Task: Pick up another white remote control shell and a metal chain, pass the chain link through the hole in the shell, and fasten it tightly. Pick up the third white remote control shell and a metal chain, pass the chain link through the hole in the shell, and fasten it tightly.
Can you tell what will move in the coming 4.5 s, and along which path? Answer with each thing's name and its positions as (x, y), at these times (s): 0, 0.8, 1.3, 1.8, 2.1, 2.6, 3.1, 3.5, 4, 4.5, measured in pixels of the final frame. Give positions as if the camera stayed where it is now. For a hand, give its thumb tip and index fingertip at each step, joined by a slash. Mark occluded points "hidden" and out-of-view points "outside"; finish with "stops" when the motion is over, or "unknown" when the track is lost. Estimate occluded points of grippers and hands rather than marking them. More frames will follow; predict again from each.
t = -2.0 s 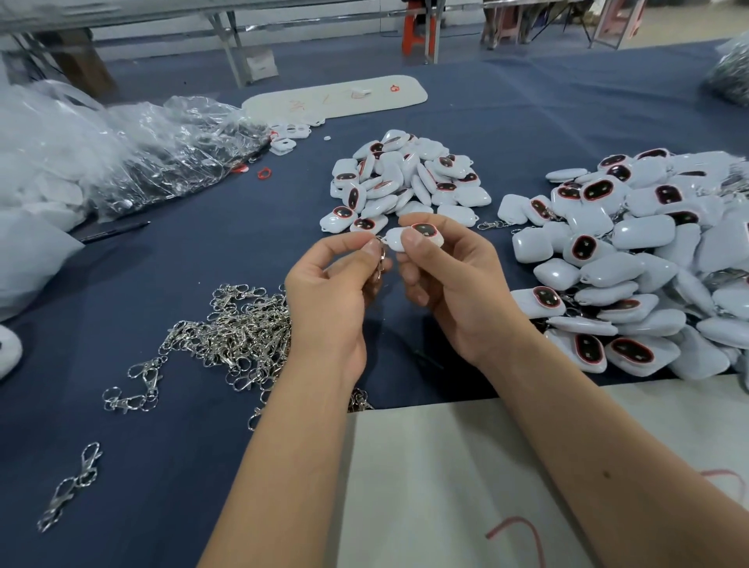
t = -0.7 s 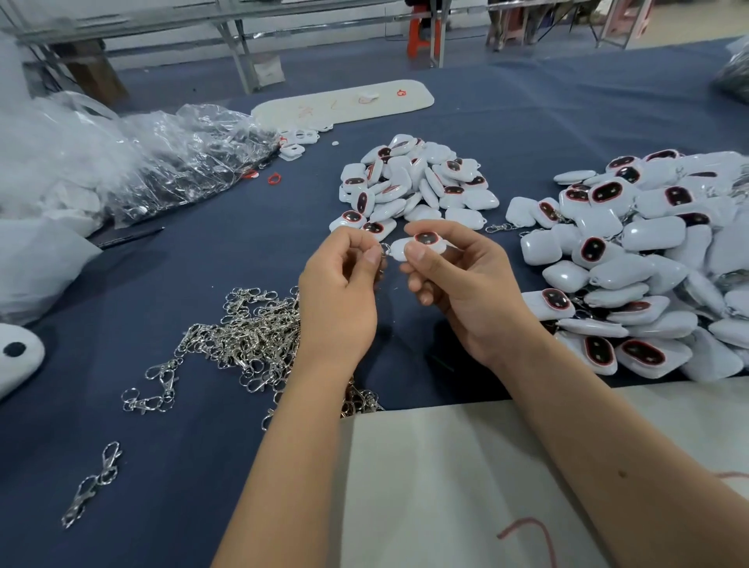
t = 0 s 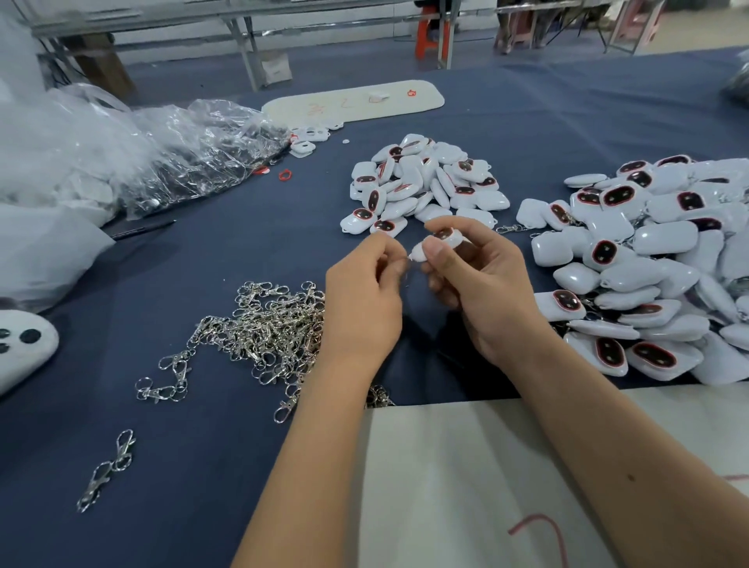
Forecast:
white remote shell with red-black button panel: (437, 244) (433, 246) (463, 234) (499, 236) (520, 237) stops
white remote shell with red-black button panel: (459, 230) (459, 230) (459, 230) (459, 230) (459, 233) (426, 270) (423, 271) (423, 267) (424, 260) (424, 253)
metal chain clasp: (409, 271) (420, 262) (426, 256) (461, 255) (483, 255) (522, 255) stops
metal chain clasp: hidden hidden hidden hidden hidden (371, 287) (372, 287) (376, 276) (399, 269) (417, 267)
left hand: (391, 263)/(401, 271) (383, 259)/(395, 267) (402, 270)/(416, 259) (394, 273)/(399, 257) (356, 281)/(349, 263) (368, 292)/(378, 255) (365, 289)/(380, 283) (366, 264)/(372, 265) (389, 264)/(403, 260) (411, 282)/(416, 266)
right hand: (426, 244)/(426, 232) (421, 256)/(421, 233) (449, 233)/(459, 223) (485, 241)/(513, 207) (423, 270)/(441, 228) (423, 266)/(429, 251) (410, 281)/(410, 247) (409, 274)/(405, 274) (406, 279)/(404, 271) (426, 260)/(425, 249)

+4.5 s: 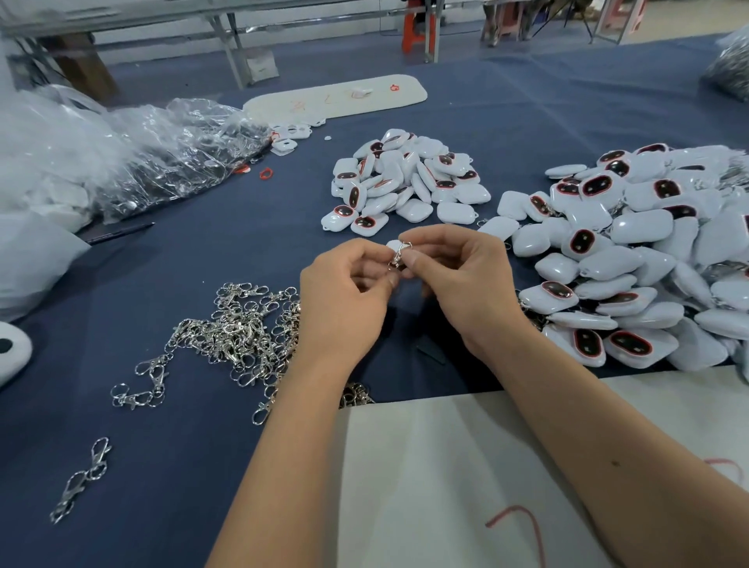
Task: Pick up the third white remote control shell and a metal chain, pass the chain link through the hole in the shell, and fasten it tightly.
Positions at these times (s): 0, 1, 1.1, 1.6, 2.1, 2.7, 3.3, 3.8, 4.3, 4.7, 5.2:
metal chain clasp: (396, 262) (385, 262) (385, 257) (384, 259) (386, 262) (382, 271) (390, 269) (388, 276) (389, 273) (386, 271) (382, 268)
left hand: (391, 278)/(394, 262) (376, 261)/(378, 258) (382, 264)/(384, 262) (378, 268)/(383, 267) (378, 263)/(382, 260) (374, 263)/(379, 264) (382, 262)/(389, 261) (384, 266)/(388, 267) (379, 264)/(387, 271) (375, 265)/(382, 272) (366, 258)/(379, 266)
right hand: (405, 255)/(403, 244) (395, 258)/(388, 258) (396, 261)/(388, 260) (400, 261)/(396, 238) (392, 256)/(387, 257) (394, 259)/(388, 260) (399, 259)/(388, 260) (397, 268)/(395, 271) (399, 264)/(395, 268) (400, 263)/(397, 268) (392, 259)/(384, 262)

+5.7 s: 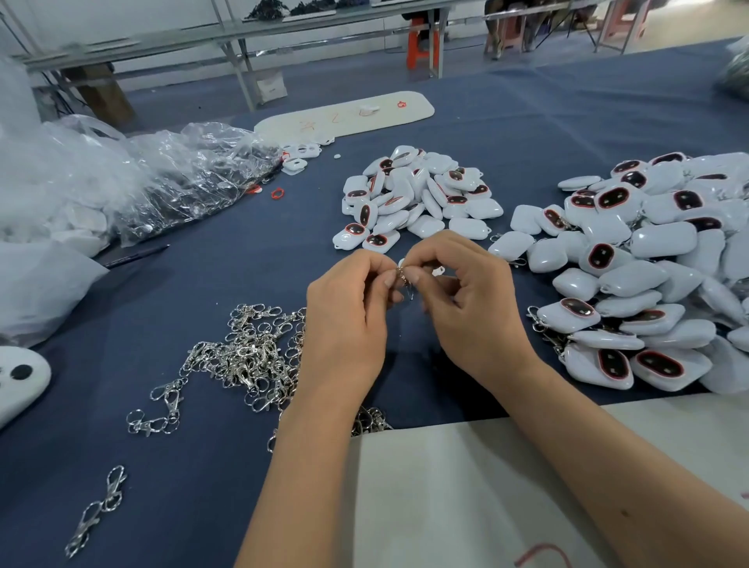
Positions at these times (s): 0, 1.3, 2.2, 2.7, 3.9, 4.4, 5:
white remote shell with red-black button panel: (419, 268) (450, 266) (437, 270) (432, 273) (439, 272) (440, 272) (436, 264)
metal chain clasp: (404, 279) (424, 307) (417, 303) (412, 306) (421, 302) (420, 308) (415, 292)
left hand: (382, 270)/(397, 280) (413, 304)/(419, 315) (403, 304)/(411, 309) (398, 308)/(405, 311) (402, 286)/(411, 290) stops
right hand: (415, 272)/(410, 278) (444, 263)/(448, 246) (433, 260)/(428, 235) (426, 264)/(420, 242) (428, 261)/(427, 252) (426, 263)/(427, 252) (419, 256)/(427, 247)

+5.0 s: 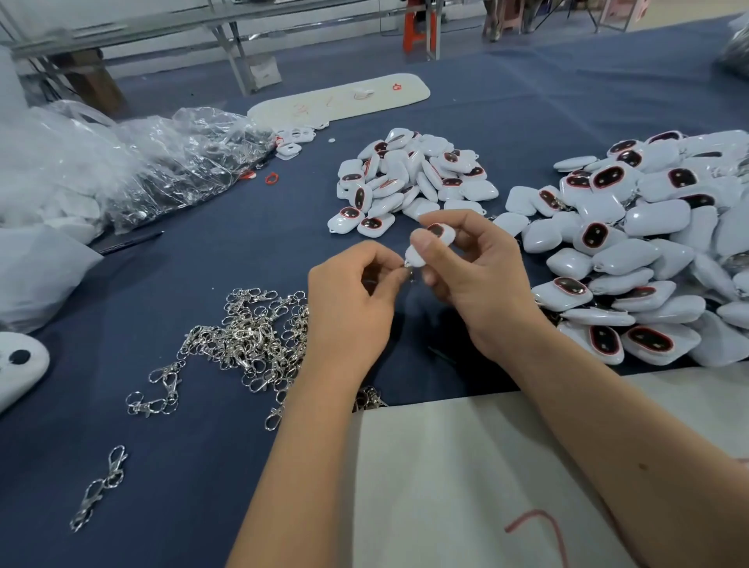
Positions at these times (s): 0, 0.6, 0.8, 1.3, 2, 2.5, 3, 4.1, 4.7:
white remote shell with red-black button panel: (429, 244) (421, 237) (419, 239) (420, 244) (419, 237) stops
metal chain clasp: (410, 273) (387, 262) (388, 264) (389, 273) (393, 261) (388, 266) (372, 249) (361, 246) (364, 258)
left hand: (398, 272)/(402, 273) (383, 253)/(384, 240) (385, 253)/(383, 243) (381, 257)/(383, 251) (384, 256)/(383, 246) (381, 254)/(383, 244) (381, 250)/(385, 243) (374, 250)/(379, 242) (376, 256)/(380, 253)
right hand: (413, 237)/(421, 227) (422, 248)/(411, 224) (421, 247)/(408, 224) (421, 249)/(415, 229) (416, 247)/(415, 219) (416, 253)/(412, 220) (414, 251)/(412, 221) stops

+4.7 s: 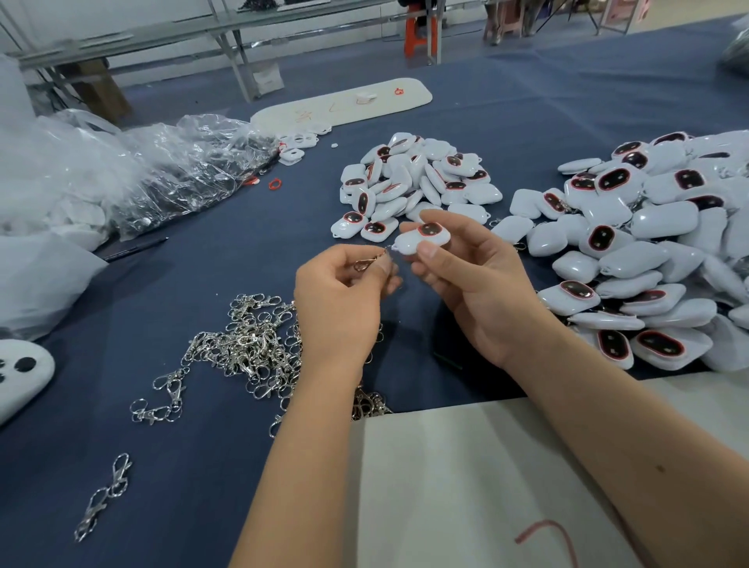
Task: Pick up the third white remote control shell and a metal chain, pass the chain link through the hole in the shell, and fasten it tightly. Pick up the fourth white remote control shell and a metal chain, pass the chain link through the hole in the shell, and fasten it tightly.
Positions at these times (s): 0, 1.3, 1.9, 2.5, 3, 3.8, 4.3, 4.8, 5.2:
white remote shell with red-black button panel: (421, 238) (421, 239) (491, 209) stops
white remote shell with red-black button panel: (379, 230) (379, 230) (379, 230) (374, 230) (433, 237) (449, 261) (445, 267) (440, 267) (439, 268)
metal chain clasp: (367, 262) (368, 271) (425, 252) (487, 232) stops
metal chain clasp: hidden hidden (357, 282) (368, 283) (370, 259) (398, 263) (407, 269) (406, 284) (402, 276)
left hand: (380, 261)/(384, 258) (384, 260)/(391, 263) (349, 279)/(340, 262) (362, 284)/(356, 290) (365, 272)/(357, 281) (382, 274)/(379, 282) (398, 267)/(401, 264) (396, 274)/(397, 276) (389, 267)/(396, 272)
right hand: (421, 250)/(421, 219) (421, 247)/(422, 214) (425, 261)/(434, 216) (372, 247)/(362, 217) (428, 242)/(407, 234) (414, 264)/(413, 261) (413, 267)/(406, 266) (408, 273)/(406, 256) (409, 264)/(399, 267)

